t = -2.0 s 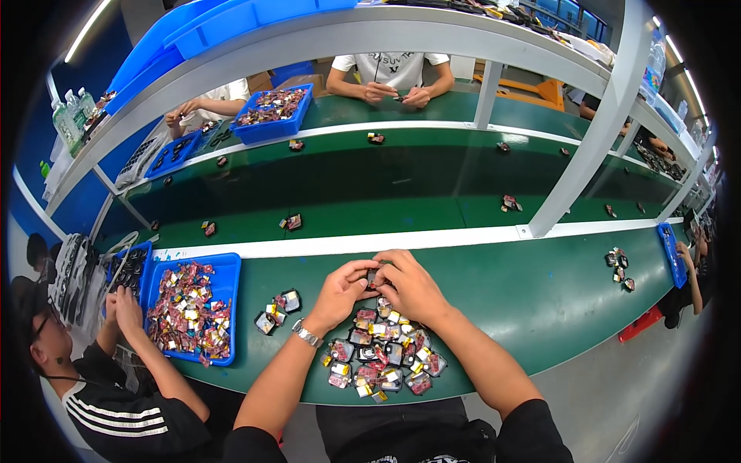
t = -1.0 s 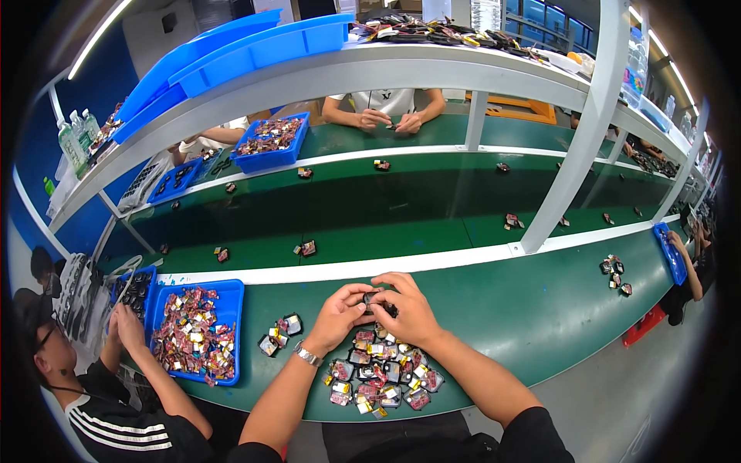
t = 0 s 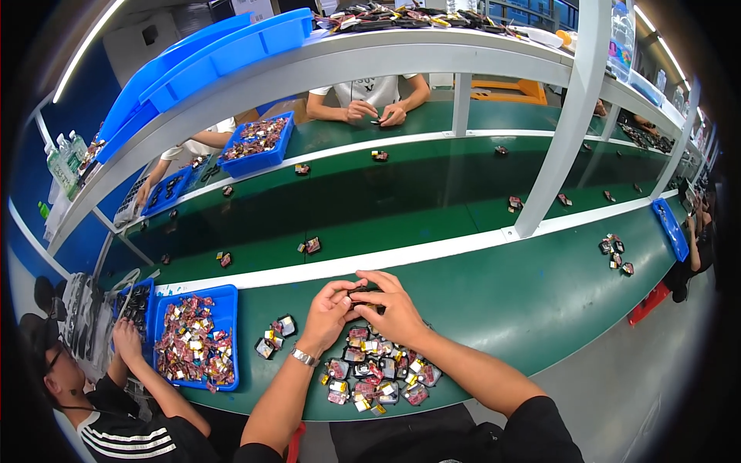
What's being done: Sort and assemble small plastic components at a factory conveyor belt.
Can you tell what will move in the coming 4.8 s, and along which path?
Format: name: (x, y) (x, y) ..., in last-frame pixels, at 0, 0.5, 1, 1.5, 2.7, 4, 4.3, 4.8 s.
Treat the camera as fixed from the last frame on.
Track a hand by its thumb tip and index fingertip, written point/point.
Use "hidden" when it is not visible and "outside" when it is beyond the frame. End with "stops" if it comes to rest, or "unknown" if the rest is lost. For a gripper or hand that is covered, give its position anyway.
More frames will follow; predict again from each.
small black casing with red circuit board: (360, 299) (360, 297) (356, 296) (359, 299) (365, 295) (457, 215) stops
small black casing with red circuit board: (310, 245) (310, 245) (310, 245) (310, 245) (310, 245) (336, 319) (348, 312) (352, 307)
right hand: (362, 309)/(355, 296) (362, 303)/(359, 295) (363, 300)/(363, 293) (369, 300)/(365, 292) (371, 284)/(372, 279) (376, 312)/(361, 271) (377, 307)/(361, 286) (369, 308)/(369, 301)

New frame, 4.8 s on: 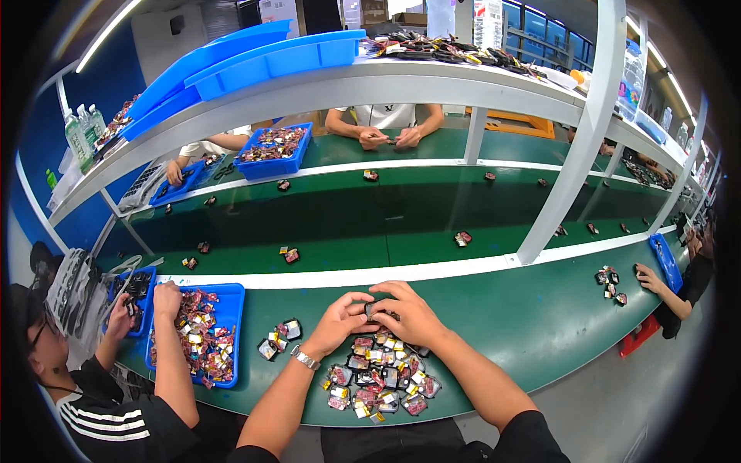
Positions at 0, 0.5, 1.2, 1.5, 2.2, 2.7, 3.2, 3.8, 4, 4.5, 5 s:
left hand: (365, 315)/(372, 300) (366, 318)/(372, 305) (353, 310)/(355, 299) (360, 311)/(363, 300) (359, 308)/(363, 298) (359, 307)/(365, 297) (361, 307)/(365, 297) (364, 310)/(365, 300) (363, 312)/(364, 301) (343, 308)/(349, 298) (340, 310)/(348, 300)
right hand: (377, 318)/(377, 312) (376, 322)/(375, 317) (364, 319)/(361, 312) (371, 319)/(367, 310) (381, 318)/(373, 309) (374, 315)/(371, 305) (376, 313)/(374, 305) (373, 306)/(376, 297) (372, 307)/(375, 297) (359, 309)/(360, 298) (357, 312)/(357, 297)

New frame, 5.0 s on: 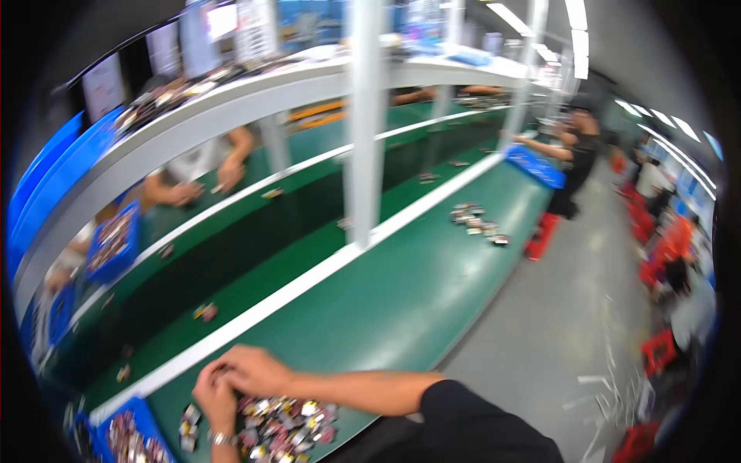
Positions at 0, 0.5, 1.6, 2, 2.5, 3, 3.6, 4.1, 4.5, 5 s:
small black casing with red circuit board: (225, 369) (186, 372) (213, 340) (240, 280) (243, 289) stops
small black casing with red circuit board: (206, 313) (206, 313) (206, 313) (206, 313) (222, 365) (216, 383) (217, 380) (219, 378) stops
left hand: (224, 374)/(225, 362) (235, 366)/(237, 355) (228, 363)/(227, 350) (230, 363)/(234, 357) (221, 357)/(230, 351) (234, 361)/(240, 347) (244, 372)/(240, 349) (235, 364)/(240, 351) stops
right hand: (231, 373)/(224, 359) (244, 368)/(235, 357) (256, 313)/(254, 307) (266, 268)/(267, 251) (259, 351)/(242, 320) (253, 369)/(238, 362) (249, 367)/(248, 363) (247, 367)/(244, 363) stops

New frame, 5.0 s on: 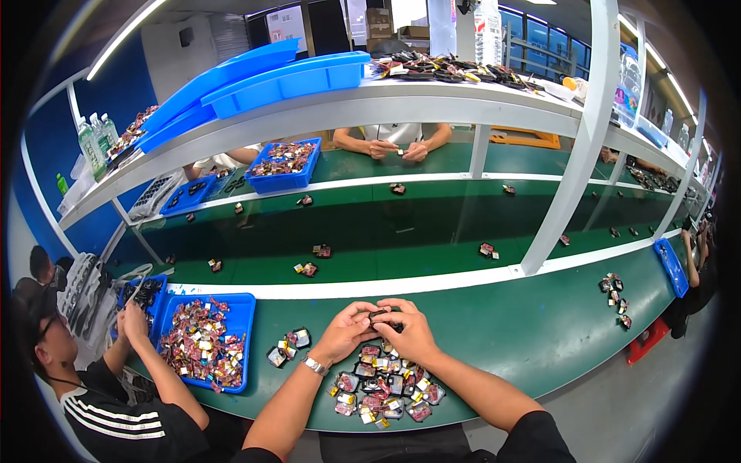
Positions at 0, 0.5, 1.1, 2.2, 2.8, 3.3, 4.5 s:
small black casing with red circuit board: (377, 317) (378, 316) (377, 315) (374, 317) (377, 316) (378, 315) (455, 254)
small black casing with red circuit board: (307, 270) (307, 270) (307, 270) (307, 270) (307, 270) (307, 270) (340, 301)
left hand: (369, 318)/(374, 310) (368, 318)/(374, 309) (367, 319)/(370, 310) (368, 315)/(372, 306) (370, 316)/(373, 309) (372, 319)/(374, 309) (347, 300)/(355, 300)
right hand: (380, 327)/(376, 319) (380, 327)/(374, 318) (377, 329)/(371, 318) (378, 317)/(377, 308) (380, 314)/(380, 306) (381, 318)/(382, 309) (377, 302)/(373, 269)

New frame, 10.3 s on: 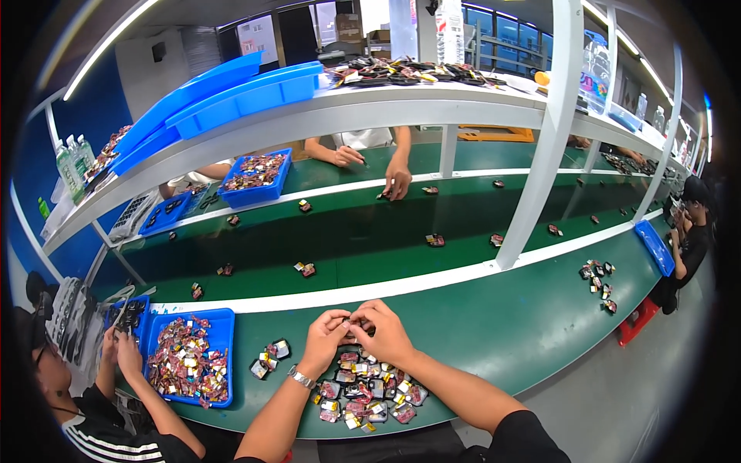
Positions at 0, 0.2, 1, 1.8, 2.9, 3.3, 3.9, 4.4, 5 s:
small black casing with red circuit board: (352, 324) (351, 323) (347, 323) (342, 326) (329, 315) (351, 320) (343, 329) (399, 278) (441, 254)
left hand: (346, 324)/(349, 315) (346, 325)/(349, 317) (347, 328)/(349, 313) (339, 328)/(345, 318) (330, 321)/(335, 311) (345, 324)/(352, 312) (338, 327)/(344, 316) (332, 320)/(332, 304) (342, 322)/(347, 315)
right hand: (355, 325)/(355, 318) (354, 325)/(355, 316) (356, 326)/(355, 320) (350, 334)/(349, 327) (344, 332)/(347, 322) (357, 322)/(359, 311) (348, 328)/(349, 318) (393, 270)/(400, 266) (487, 233)/(499, 228)

